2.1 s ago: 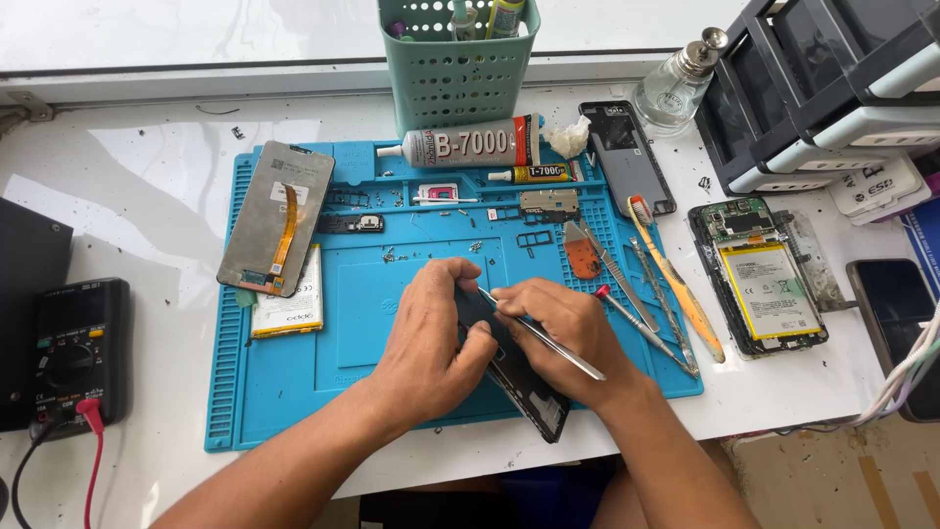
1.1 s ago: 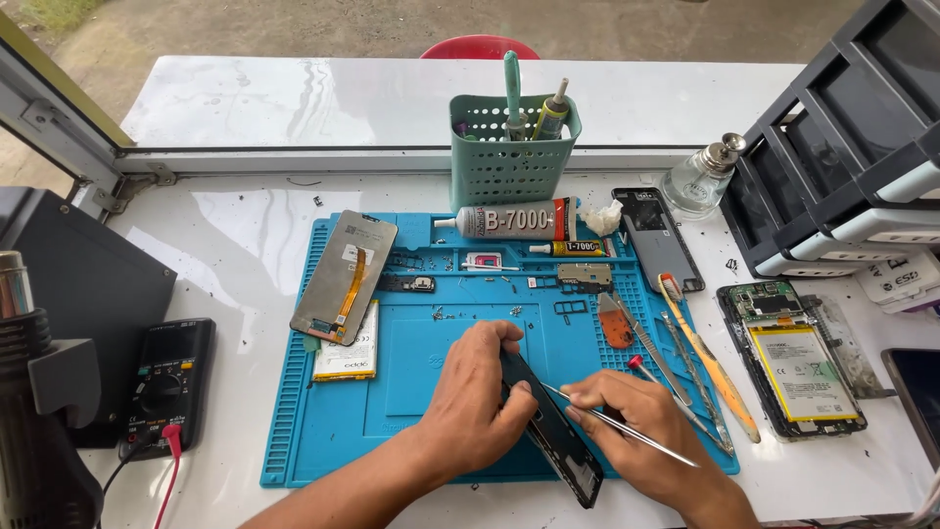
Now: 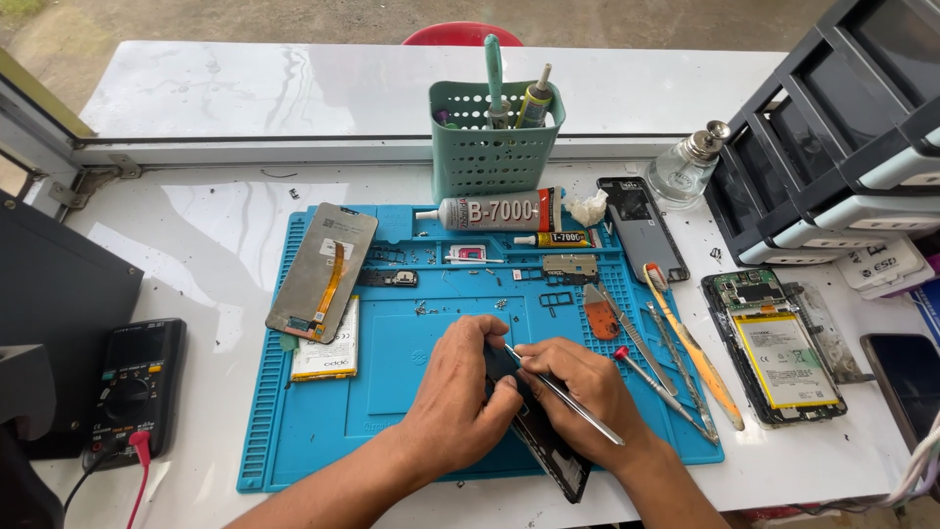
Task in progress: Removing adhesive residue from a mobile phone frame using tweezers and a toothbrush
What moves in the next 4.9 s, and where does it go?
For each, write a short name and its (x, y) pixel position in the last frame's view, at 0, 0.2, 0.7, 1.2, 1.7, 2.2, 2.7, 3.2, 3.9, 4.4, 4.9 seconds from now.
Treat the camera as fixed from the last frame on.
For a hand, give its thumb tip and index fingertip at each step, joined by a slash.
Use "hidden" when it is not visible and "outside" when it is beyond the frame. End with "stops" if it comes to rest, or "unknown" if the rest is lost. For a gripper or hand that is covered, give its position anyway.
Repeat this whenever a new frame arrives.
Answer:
black phone frame: (535, 422) (535, 421) (534, 421) (534, 421) (533, 416) (529, 416) (530, 416) (530, 416) (532, 415) (525, 419) (524, 452)
metal tweezers: (564, 395) (575, 401) (572, 400) (566, 392) (628, 442) (647, 458) (669, 465) (672, 477) (662, 432) (661, 400) (606, 403)
left hand: (509, 381)/(504, 333) (509, 383)/(505, 334) (509, 382)/(505, 333) (507, 383)/(503, 333) (509, 380)/(503, 333) (506, 378)/(503, 332) (508, 381)/(506, 332) (509, 380)/(506, 328) (511, 380)/(508, 327) (492, 387)/(501, 330) (496, 424)/(519, 367)
right hand: (520, 378)/(521, 372) (528, 387)/(532, 383) (528, 383)/(530, 381) (524, 376)/(527, 372) (572, 427)/(576, 425) (586, 444)/(590, 445) (600, 453)/(607, 456) (605, 460)/(613, 467) (593, 414)/(603, 404) (595, 381)/(584, 372) (551, 403)/(558, 429)

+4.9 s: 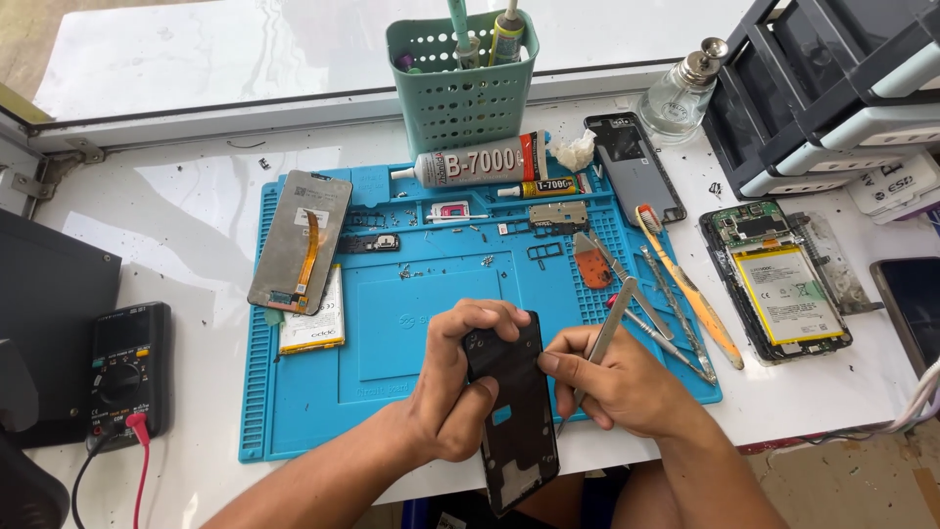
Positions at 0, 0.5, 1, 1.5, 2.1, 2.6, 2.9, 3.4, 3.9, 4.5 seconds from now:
black phone frame: (511, 408) (528, 355) (513, 353) (461, 348) (485, 348) (484, 343) (480, 338) (477, 326) (476, 336) (461, 318)
metal tweezers: (596, 354) (611, 328) (590, 343) (601, 356) (639, 355) (631, 356) (629, 355) (602, 379) (616, 390) (588, 400)
left hand: (478, 383)/(494, 326) (469, 329)/(473, 263) (546, 392)/(487, 275) (519, 371)/(467, 280) (531, 379)/(504, 296) (526, 372)/(497, 292) (525, 368)/(494, 286) (522, 358)/(494, 283) (513, 367)/(494, 284) (499, 345)/(486, 276)
right hand: (540, 358)/(549, 383) (561, 322)/(567, 350) (556, 328)/(564, 359) (563, 353)/(555, 375) (574, 349)/(570, 339) (570, 352)/(566, 344) (568, 352)/(564, 343) (551, 359)/(550, 347) (557, 369)/(558, 359) (544, 363)/(544, 353)

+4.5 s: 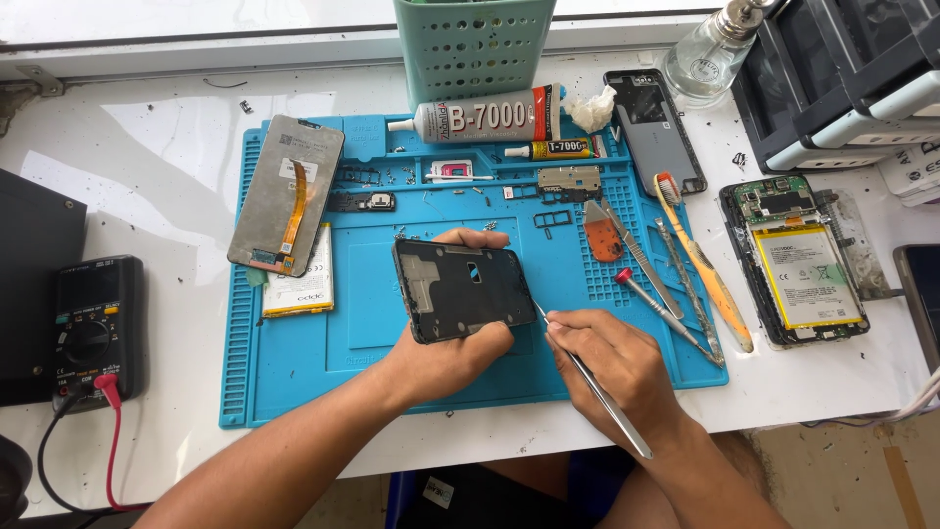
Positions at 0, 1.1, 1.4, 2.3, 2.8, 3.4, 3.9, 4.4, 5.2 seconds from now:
metal tweezers: (593, 382) (608, 375) (603, 370) (589, 368) (594, 361) (611, 392) (613, 398) (616, 397) (604, 373)
left hand: (503, 321)/(492, 245) (504, 319)/(492, 244) (505, 320)/(491, 244) (517, 323)/(489, 249) (507, 322)/(487, 248) (448, 328)/(444, 328) (472, 357)/(470, 359) (473, 356)/(467, 366) (505, 326)/(489, 253)
right hand: (548, 341)/(549, 330) (554, 341)/(556, 333) (552, 334)/(556, 331) (544, 327)/(549, 327) (543, 325)/(548, 322) (560, 340)/(572, 337) (562, 344)/(574, 341) (564, 343)/(576, 340) (548, 333)/(554, 329)

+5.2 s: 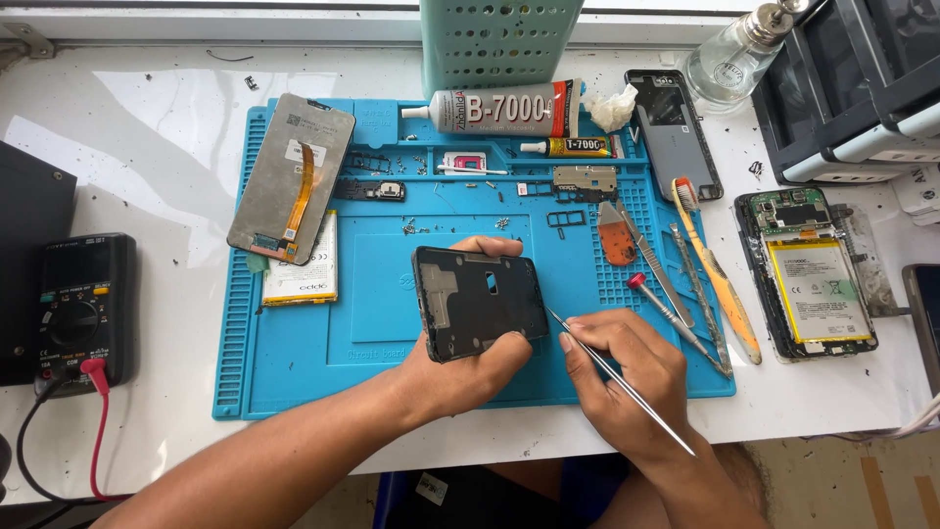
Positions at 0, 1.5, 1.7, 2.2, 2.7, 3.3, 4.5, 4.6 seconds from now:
metal tweezers: (621, 382) (607, 389) (599, 389) (605, 369) (589, 354) (590, 341) (593, 336) (599, 345)
right hand: (564, 338)/(570, 334) (558, 343)/(566, 341) (556, 338)/(563, 339) (553, 326)/(565, 332) (544, 305)/(552, 317) (544, 298)/(551, 308) (546, 298)/(554, 302) (550, 306)/(559, 312)

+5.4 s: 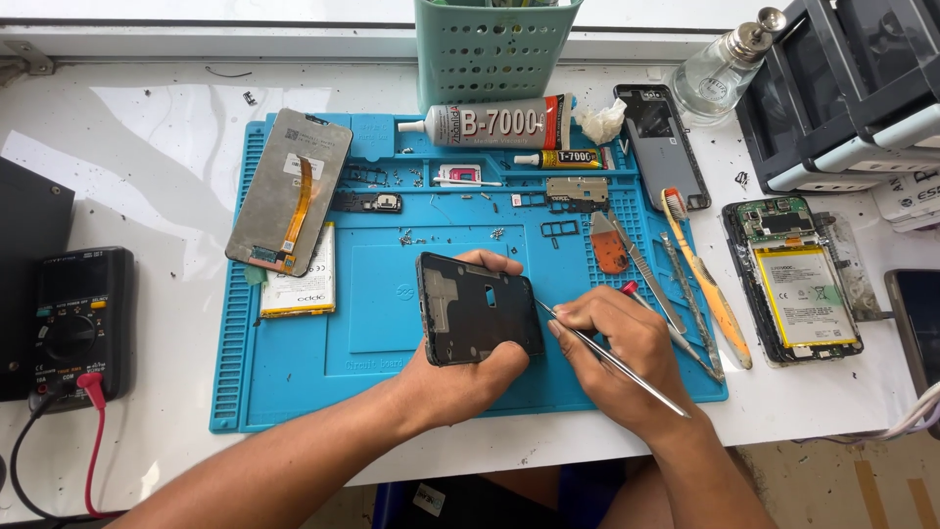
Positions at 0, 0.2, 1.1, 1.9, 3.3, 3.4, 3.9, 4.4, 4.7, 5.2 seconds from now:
black phone frame: (479, 309) (480, 310) (479, 309) (498, 307) (501, 323) (501, 321) (497, 319) (507, 325) (501, 320) (499, 312)
metal tweezers: (614, 360) (615, 366) (589, 366) (646, 409) (644, 417) (637, 422) (650, 415) (632, 434) (633, 432) (644, 422)
left hand: (512, 346)/(510, 273) (515, 342)/(509, 273) (519, 342)/(509, 272) (512, 290)/(499, 260) (468, 300)/(485, 246) (467, 294)/(481, 244) (462, 288)/(475, 235) (486, 322)/(489, 254) (468, 291)/(475, 234) (450, 261)/(460, 232)
right hand: (549, 321)/(560, 332) (551, 331)/(559, 332) (543, 321)/(556, 331) (570, 371)/(584, 388) (571, 372)/(581, 385) (570, 376)/(577, 385) (573, 378)/(583, 384) (570, 385)/(576, 388) (569, 386)/(575, 382) (575, 385)/(582, 381)

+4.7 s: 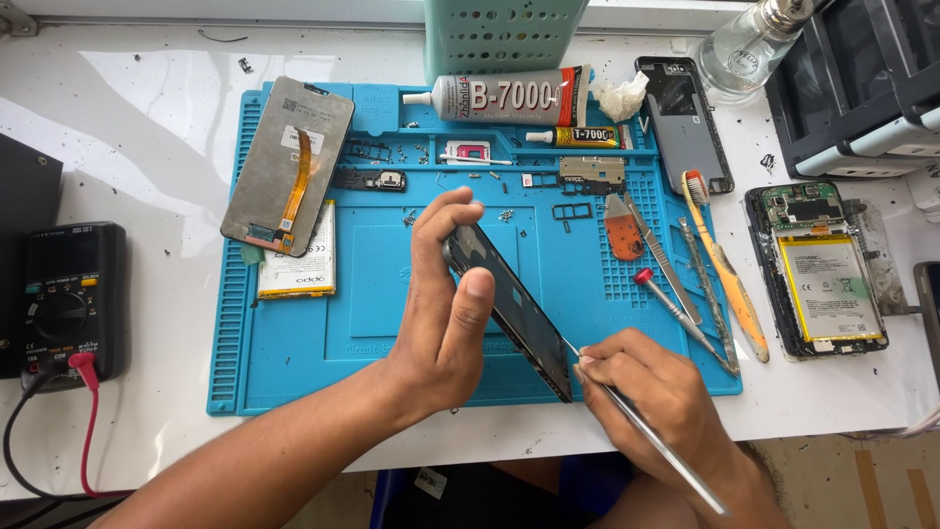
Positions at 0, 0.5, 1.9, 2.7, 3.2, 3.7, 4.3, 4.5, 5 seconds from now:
metal tweezers: (643, 426) (656, 417) (666, 415) (657, 428) (640, 414) (666, 425) stops
left hand: (474, 277)/(483, 214) (455, 243)/(467, 212) (461, 260)/(456, 228) (478, 279)/(457, 231) (475, 277)/(455, 227) (476, 281)/(458, 230) (477, 283)/(457, 233) (480, 282)/(458, 235) (485, 291)/(463, 241)

